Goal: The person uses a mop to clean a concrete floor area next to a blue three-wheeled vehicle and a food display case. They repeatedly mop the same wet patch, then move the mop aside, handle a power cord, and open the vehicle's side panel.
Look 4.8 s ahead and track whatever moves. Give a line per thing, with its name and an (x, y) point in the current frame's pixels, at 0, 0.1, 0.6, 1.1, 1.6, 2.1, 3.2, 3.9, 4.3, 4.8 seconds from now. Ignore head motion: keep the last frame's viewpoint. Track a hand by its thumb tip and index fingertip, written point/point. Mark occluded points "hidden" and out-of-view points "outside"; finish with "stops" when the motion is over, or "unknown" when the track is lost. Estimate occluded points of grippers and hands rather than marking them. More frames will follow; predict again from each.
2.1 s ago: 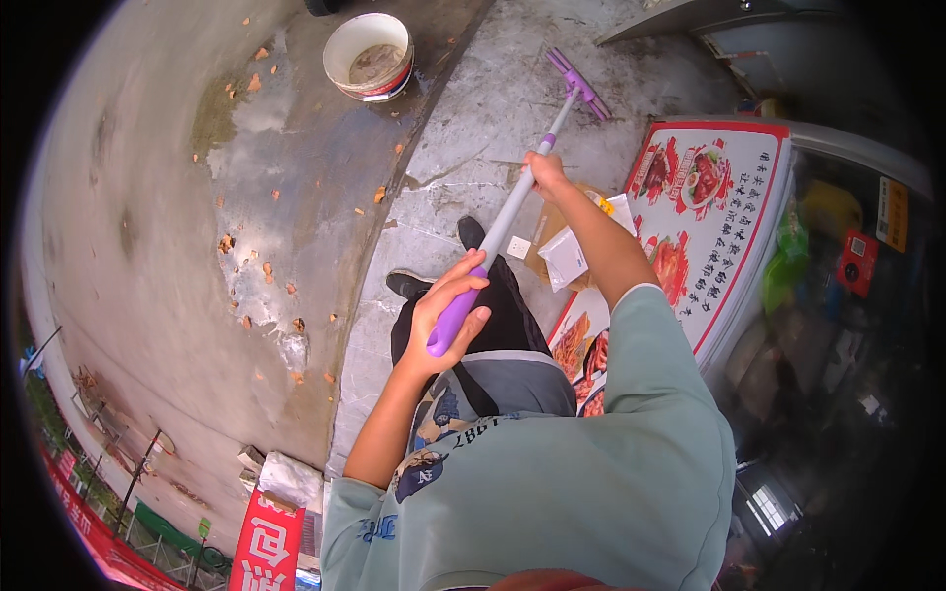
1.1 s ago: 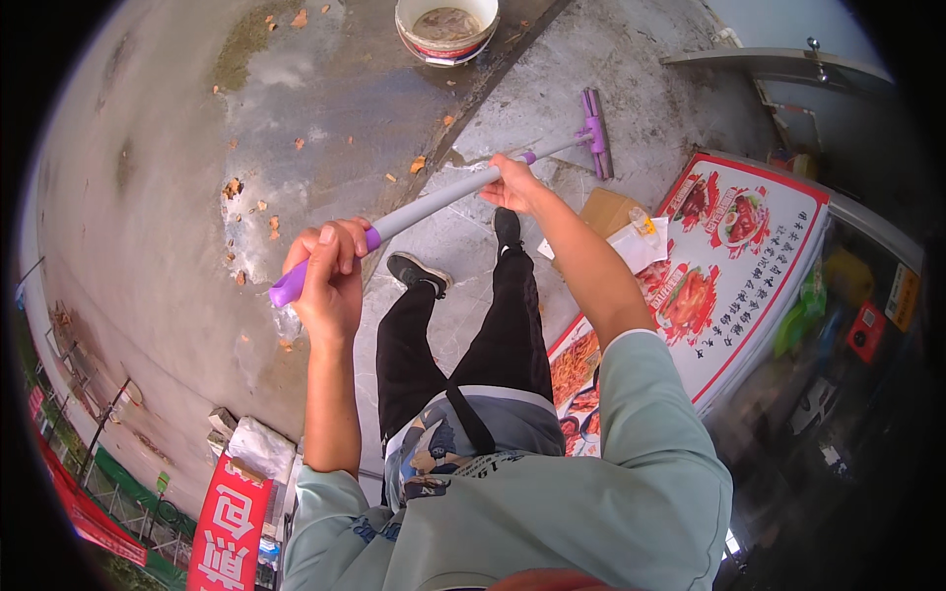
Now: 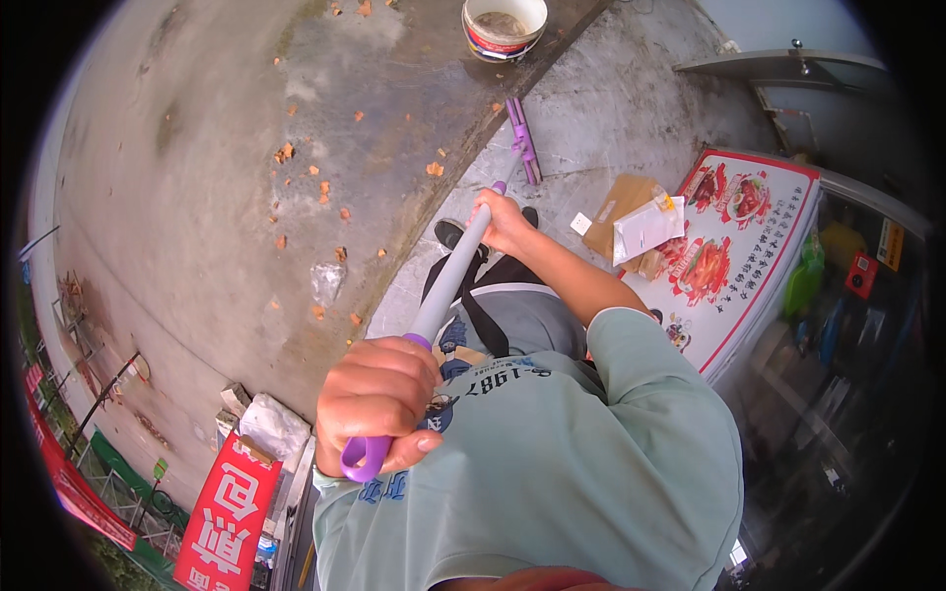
purple and grey sponge mop: (480, 222) (515, 212) (500, 193) (363, 240) (461, 227) (574, 96) (588, 168) (637, 152) (616, 155) (568, 140)
left hand: (449, 432)/(401, 429) (478, 355)/(443, 364) (413, 235)/(399, 248) (208, 386)/(201, 408) (387, 203)/(399, 210) (490, 79)/(493, 88) (274, 102)/(284, 113) (287, 91)/(286, 95) (253, 104)/(258, 107) (229, 111)/(228, 122)
right hand: (475, 199)/(480, 200) (513, 186)/(518, 187) (513, 177)/(504, 184) (372, 221)/(366, 230) (486, 251)/(479, 253) (846, 221)/(868, 199) (772, 273)/(773, 303) (858, 246)/(852, 275) (873, 321)/(866, 326) (872, 335)/(857, 336)

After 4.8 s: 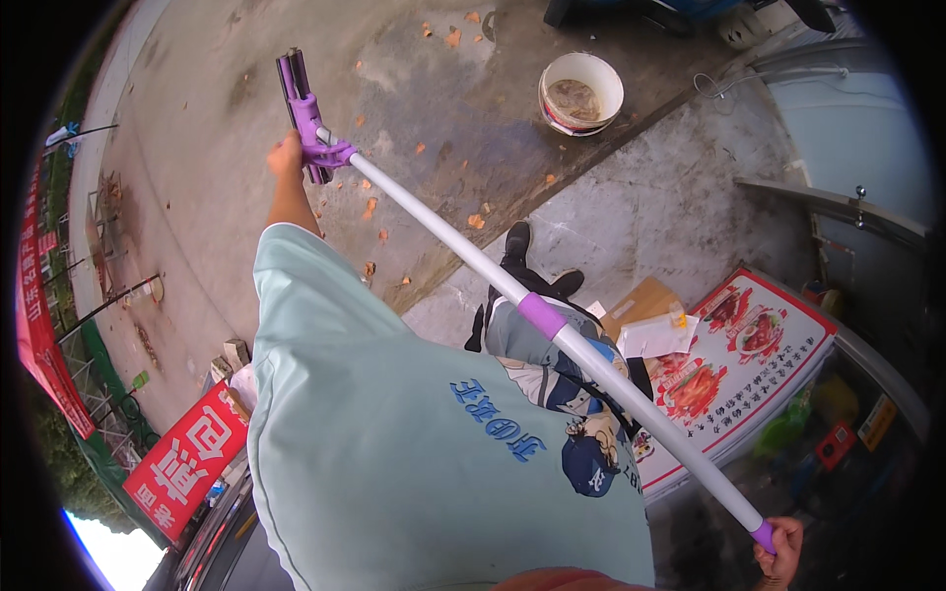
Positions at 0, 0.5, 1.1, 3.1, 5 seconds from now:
purple and grey sponge mop: (541, 315) (493, 274) (460, 245) (610, 273) (588, 260)
left hand: (294, 135)/(292, 145) (278, 168)/(285, 178) (283, 193)/(291, 194) (216, 175)/(216, 184) (252, 182)/(254, 197)
right hand: (785, 530)/(775, 522) (780, 529)/(767, 512) (773, 498)/(768, 476) unknown

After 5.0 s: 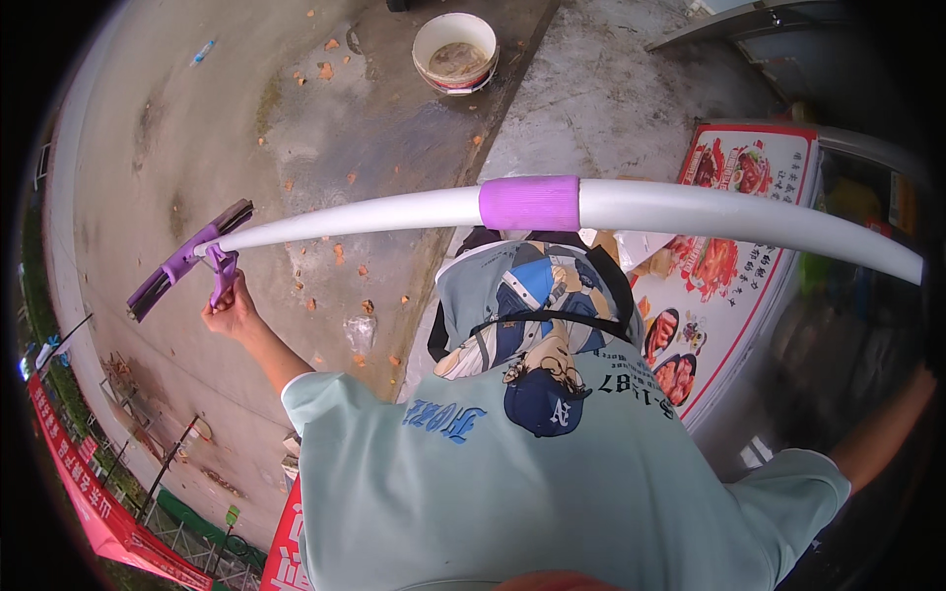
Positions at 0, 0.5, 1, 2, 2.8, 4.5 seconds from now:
purple and grey sponge mop: (529, 204) (596, 218) (604, 283) (556, 398) (506, 404) (618, 220)
left hand: (208, 301)/(217, 312) (191, 244)/(192, 216) (500, 154)/(501, 158) (550, 364)/(546, 370) (511, 398)/(506, 405) (628, 230)/(627, 236)

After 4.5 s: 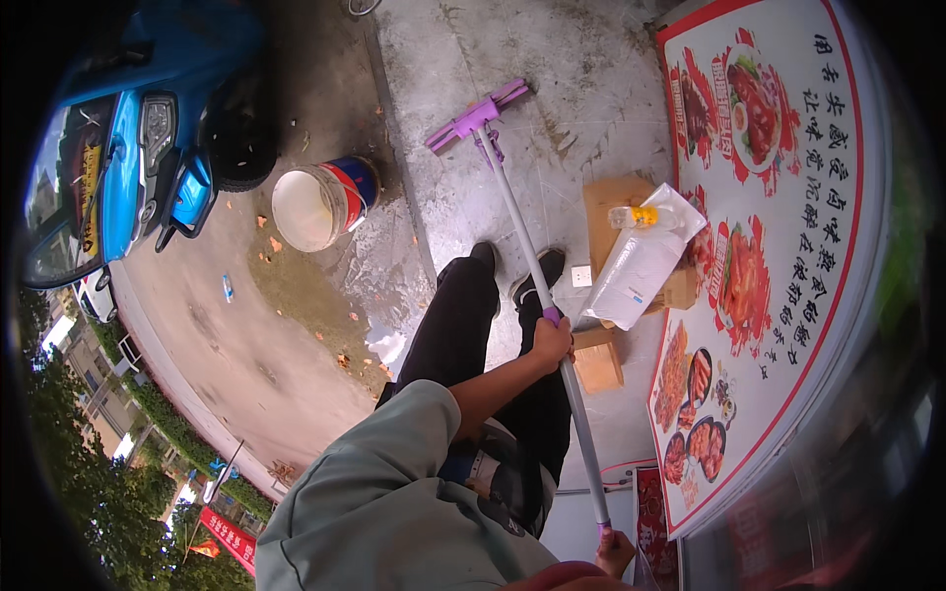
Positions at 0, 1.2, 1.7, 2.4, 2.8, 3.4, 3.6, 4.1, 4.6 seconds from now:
purple and grey sponge mop: (550, 312) (409, 25) (468, 127) (608, 349) (604, 369) (460, 201) (381, 115) (487, 212) (605, 15)
left hand: (568, 319)/(565, 336) (429, 20)/(428, 31) (500, 142)/(493, 147) (629, 361)/(626, 366) (626, 378)/(622, 381) (453, 170)/(450, 174) (385, 94)/(378, 100) (529, 244)/(522, 245) (658, 109)/(650, 108)
right hand: (605, 531)/(602, 543) (556, 170)/(563, 180) (617, 404)/(622, 405) (696, 544)/(703, 550) (697, 541)/(703, 553) (571, 398)/(581, 408) (492, 307)/(509, 306) (535, 531)/(556, 514) (487, 500)/(543, 468)

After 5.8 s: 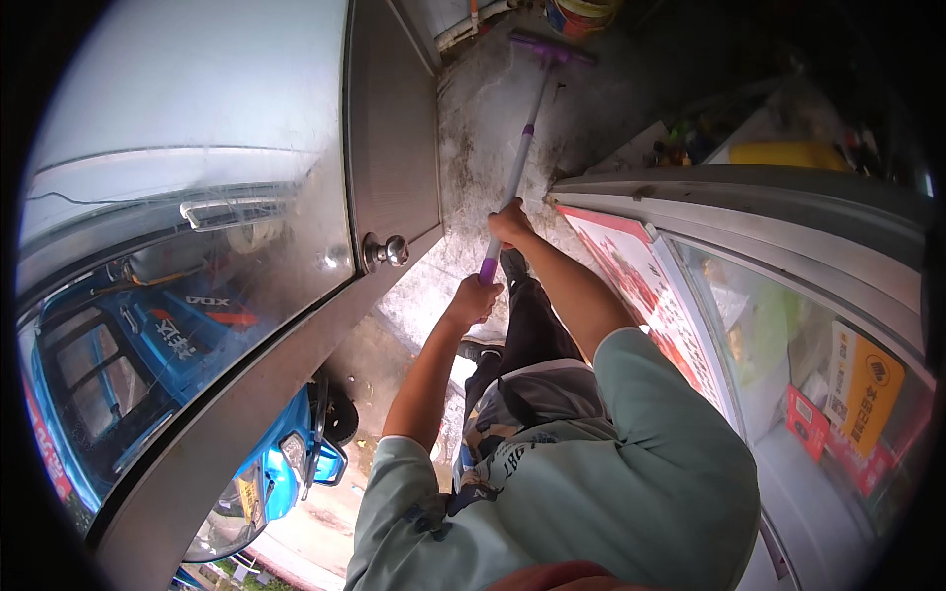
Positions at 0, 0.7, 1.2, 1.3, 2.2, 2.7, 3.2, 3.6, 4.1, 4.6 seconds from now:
purple and grey sponge mop: (525, 140) (465, 301) (576, 144) (575, 144) (467, 254) (491, 175) (474, 188) (456, 351) (472, 293) (525, 146)
left hand: (500, 288)/(490, 294) (429, 509)/(417, 516) (518, 281)/(504, 280) (517, 283)/(503, 281) (374, 458)/(362, 455) (448, 386)/(435, 387) (469, 338)/(461, 347) (445, 506)/(440, 508) (448, 467)/(439, 467) (510, 273)/(501, 274)
right hand: (493, 218)/(520, 203) (454, 312)/(457, 312) (537, 190)/(541, 187) (540, 199)/(542, 197) (442, 276)/(453, 278) (471, 212)/(485, 211) (460, 257)/(468, 244) (452, 367)/(456, 369) (464, 301)/(474, 295) (517, 191)/(525, 177)

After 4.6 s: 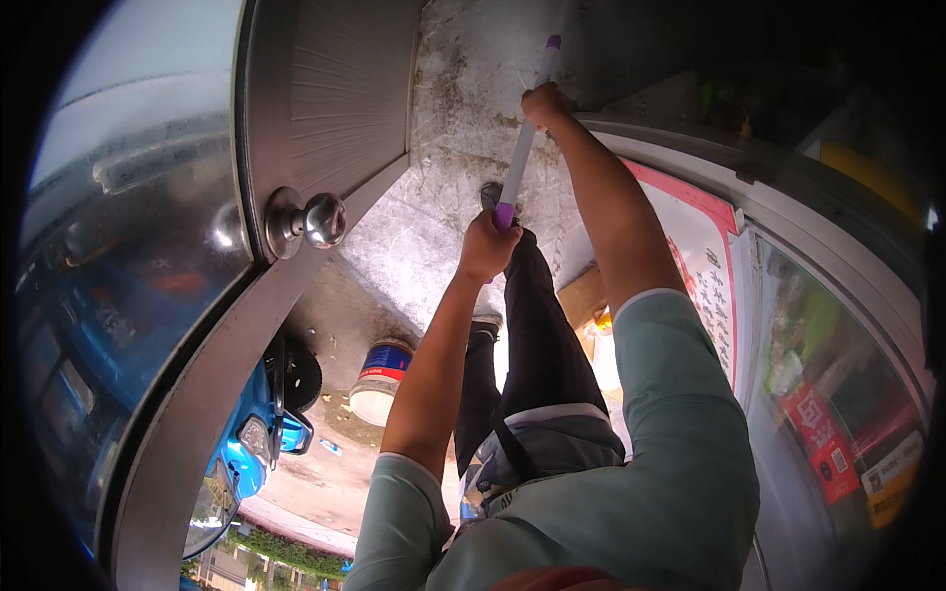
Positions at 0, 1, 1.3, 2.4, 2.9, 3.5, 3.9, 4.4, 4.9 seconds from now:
purple and grey sponge mop: (547, 62) (406, 393) (413, 406) (364, 432) (453, 417) (381, 442) (310, 506) (372, 534) (424, 516)
left hand: (516, 231)/(502, 231) (392, 537)/(385, 535) (393, 550)/(386, 552) outside/(310, 587) (356, 550)/(345, 532) (302, 526)/(308, 531) outside outside (387, 589)/(390, 583)
right hand: (523, 119)/(535, 103) (401, 397)/(413, 397) (402, 405)/(415, 399) (347, 420)/(364, 411) (460, 349)/(461, 350) (401, 383)/(402, 385) (315, 456)/(318, 449) (385, 461)/(391, 463) (445, 444)/(449, 447)

